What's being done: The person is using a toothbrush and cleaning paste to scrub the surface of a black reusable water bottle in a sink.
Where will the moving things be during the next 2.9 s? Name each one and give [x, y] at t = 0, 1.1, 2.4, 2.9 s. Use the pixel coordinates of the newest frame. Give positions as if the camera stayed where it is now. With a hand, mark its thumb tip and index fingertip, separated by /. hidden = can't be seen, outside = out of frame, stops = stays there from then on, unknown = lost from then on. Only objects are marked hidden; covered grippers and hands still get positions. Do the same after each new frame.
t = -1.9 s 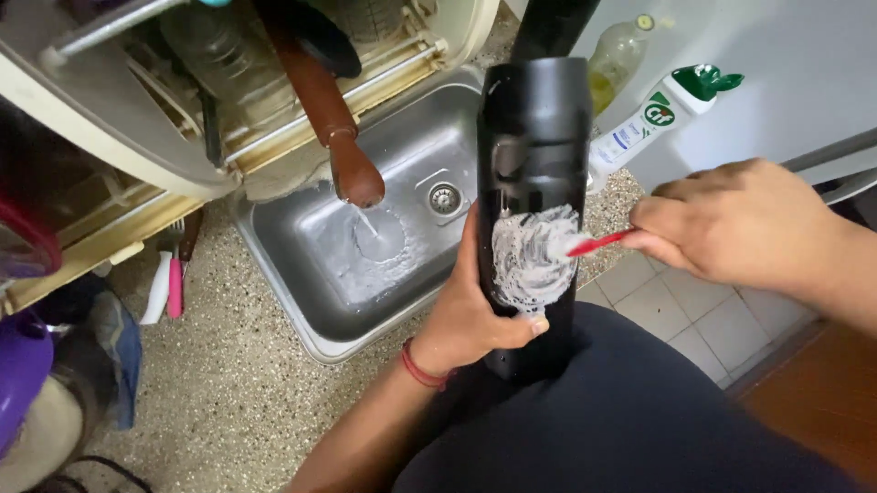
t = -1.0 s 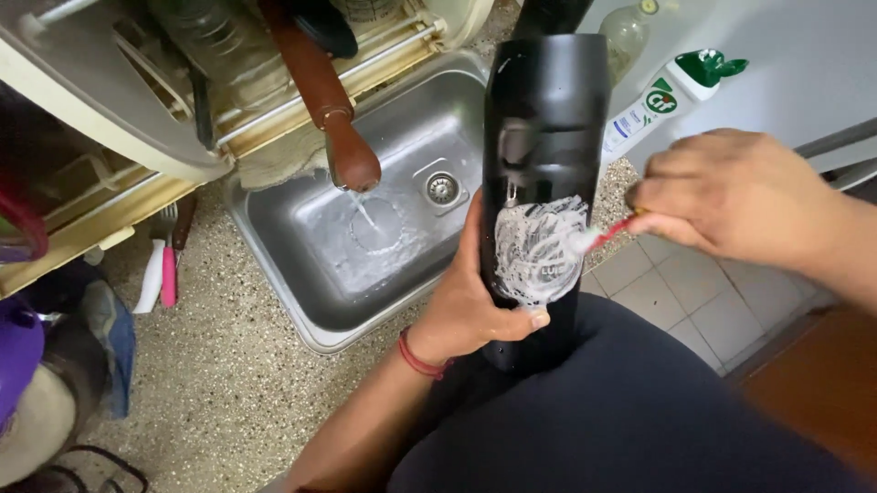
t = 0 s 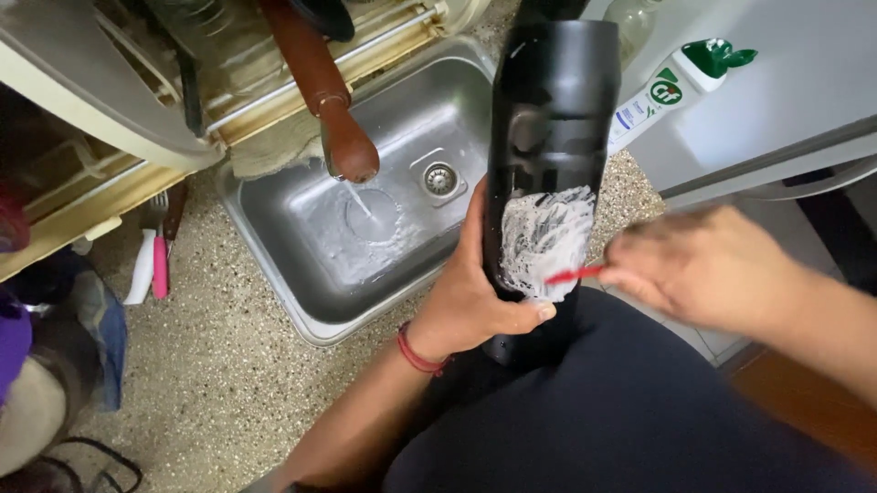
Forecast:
red and yellow toothbrush: [598, 271] [596, 269] [571, 285] [573, 274]
right hand: [611, 288]/[626, 283] [604, 281]/[635, 285] [590, 288]/[623, 293] [588, 285]/[621, 277]

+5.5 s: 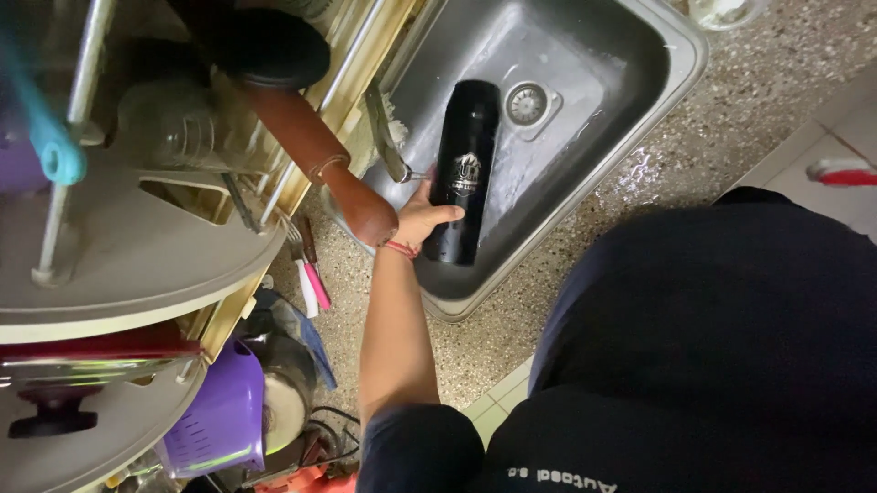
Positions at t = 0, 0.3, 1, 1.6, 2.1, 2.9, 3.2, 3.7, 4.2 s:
black water bottle with logo: [463, 173] [486, 131] [543, 71] [566, 80] [564, 82] [566, 97] [568, 95] [574, 95] [614, 115]
red and yellow toothbrush: hidden [859, 184] [820, 187] [789, 202] [793, 203] [773, 209] [771, 209] [771, 209] [740, 166]
left hand: [465, 214]/[450, 177] [495, 188]/[462, 122] [566, 173]/[507, 48] [595, 222]/[515, 51] [593, 230]/[520, 56] [596, 246]/[516, 62] [599, 247]/[517, 60] [608, 246]/[519, 65] [650, 269]/[531, 108]

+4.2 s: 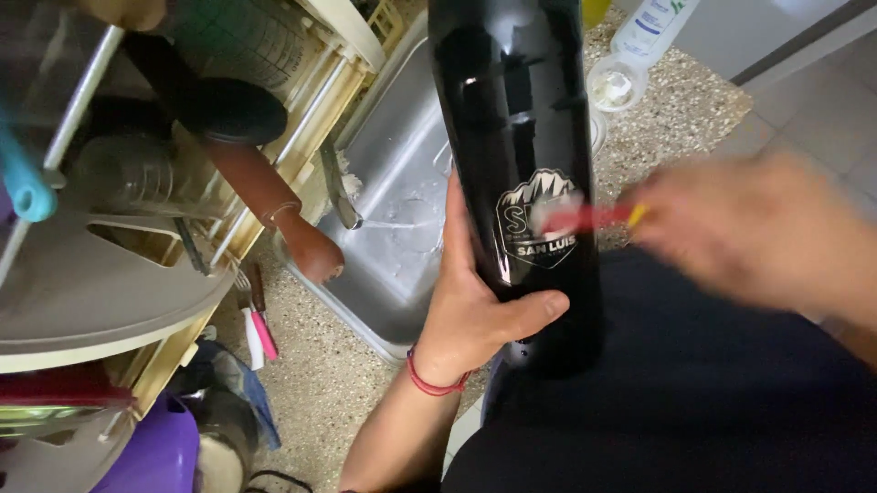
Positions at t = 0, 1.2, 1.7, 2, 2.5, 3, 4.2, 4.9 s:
black water bottle with logo: [523, 175] [545, 184] [548, 185] [546, 187] [551, 200] [563, 188] [569, 191] [560, 195]
red and yellow toothbrush: [619, 215] [623, 200] [607, 251] [602, 264] [631, 242] [646, 227] [649, 270] [664, 214]
left hand: [559, 295]/[463, 168] [595, 322]/[474, 184] [595, 321]/[477, 184] [592, 325]/[474, 192] [575, 339]/[486, 193] [558, 327]/[508, 179] [552, 344]/[516, 179] [545, 336]/[520, 179]
right hand: [643, 236]/[628, 215] [679, 217]/[647, 169] [658, 244]/[637, 226] [631, 276]/[638, 246] [697, 248]/[650, 243] [696, 229]/[654, 233] [701, 272]/[663, 278] [698, 221]/[678, 209]

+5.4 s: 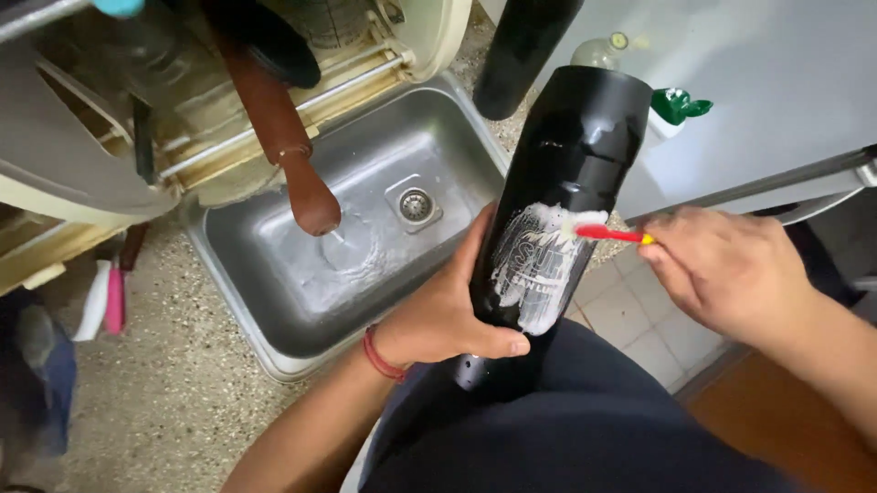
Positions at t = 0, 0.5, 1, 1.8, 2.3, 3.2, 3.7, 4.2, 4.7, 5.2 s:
black water bottle with logo: [555, 223] [554, 230] [541, 232] [549, 231] [556, 234] [537, 240] [547, 247] [539, 246] [534, 243] [525, 251]
red and yellow toothbrush: [636, 237] [618, 275] [581, 315] [618, 235] [611, 273] [639, 253] [596, 303] [579, 297] [617, 267] [571, 309]
left hand: [524, 340]/[506, 195] [530, 349]/[494, 197] [537, 345]/[479, 203] [537, 348]/[488, 203] [524, 352]/[487, 201] [527, 357]/[481, 205] [535, 368]/[482, 213] [534, 365]/[482, 216] [529, 370]/[472, 216] [525, 369]/[468, 221]
right hand: [648, 250]/[651, 236] [641, 290]/[623, 279] [601, 335]/[599, 307] [630, 259]/[644, 234] [636, 295]/[637, 280] [656, 272]/[665, 247] [622, 327]/[622, 311] [614, 326]/[609, 305] [640, 286]/[652, 281] [653, 334]/[589, 306]

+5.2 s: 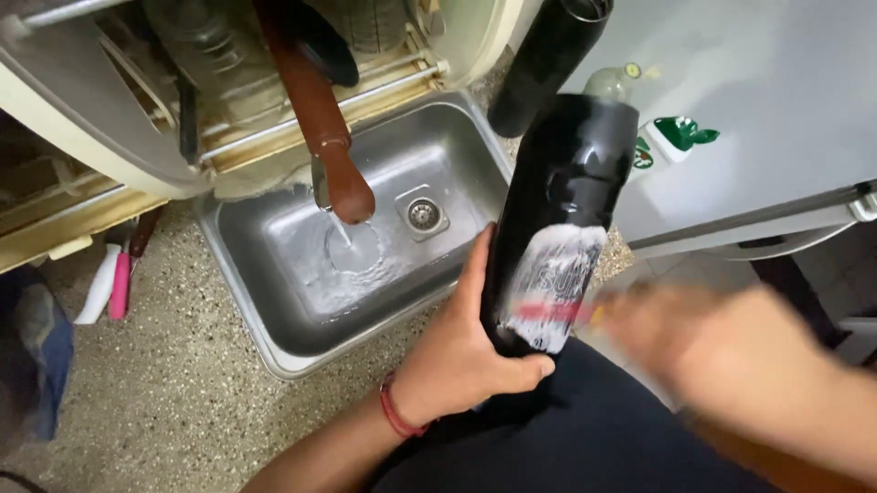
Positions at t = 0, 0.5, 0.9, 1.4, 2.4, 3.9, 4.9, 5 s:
red and yellow toothbrush: [584, 314] [584, 318] [599, 290] [606, 275] [600, 295] [628, 255] [593, 306] [622, 249]
left hand: [547, 361]/[495, 219] [546, 361]/[495, 219] [550, 360]/[492, 221] [549, 357]/[491, 219] [520, 348]/[518, 220] [508, 355]/[504, 223] [523, 353]/[499, 213] [523, 350]/[493, 207]
right hand: [663, 342]/[603, 310] [659, 336]/[581, 315] [643, 313]/[636, 286] [628, 298]/[637, 280] [615, 306]/[610, 300] [644, 268]/[648, 249] [628, 326]/[609, 313] [640, 270]/[643, 247]

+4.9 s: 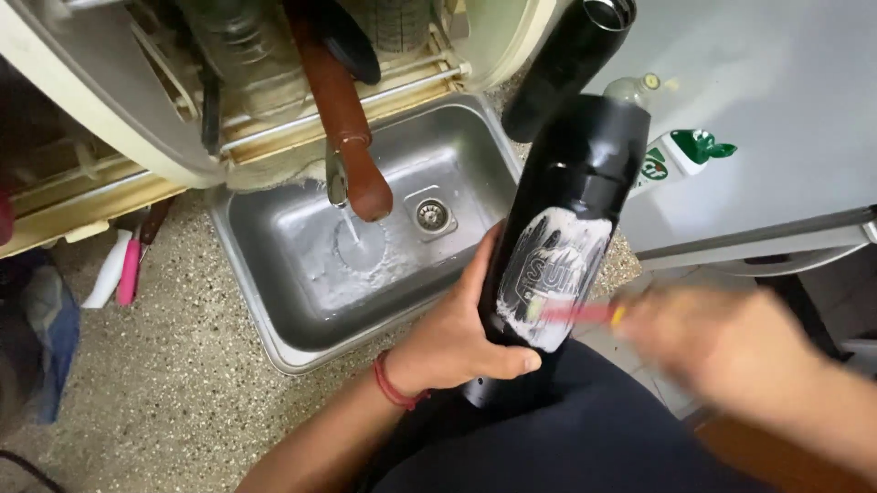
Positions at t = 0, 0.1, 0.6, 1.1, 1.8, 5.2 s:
black water bottle with logo: [559, 246] [560, 241] [554, 239] [559, 239] [574, 246] [344, 230]
red and yellow toothbrush: [606, 314] [637, 258] [620, 264] [593, 286] [617, 268] hidden
left hand: [538, 357]/[518, 216] [537, 354]/[511, 211] [547, 354]/[498, 213] [555, 347]/[507, 211] [565, 351]/[522, 215] [329, 261]/[332, 221]
right hand: [640, 336]/[621, 321] [655, 280]/[658, 257] [637, 280]/[641, 261] [635, 300]/[629, 291] [634, 290]/[645, 279] unknown

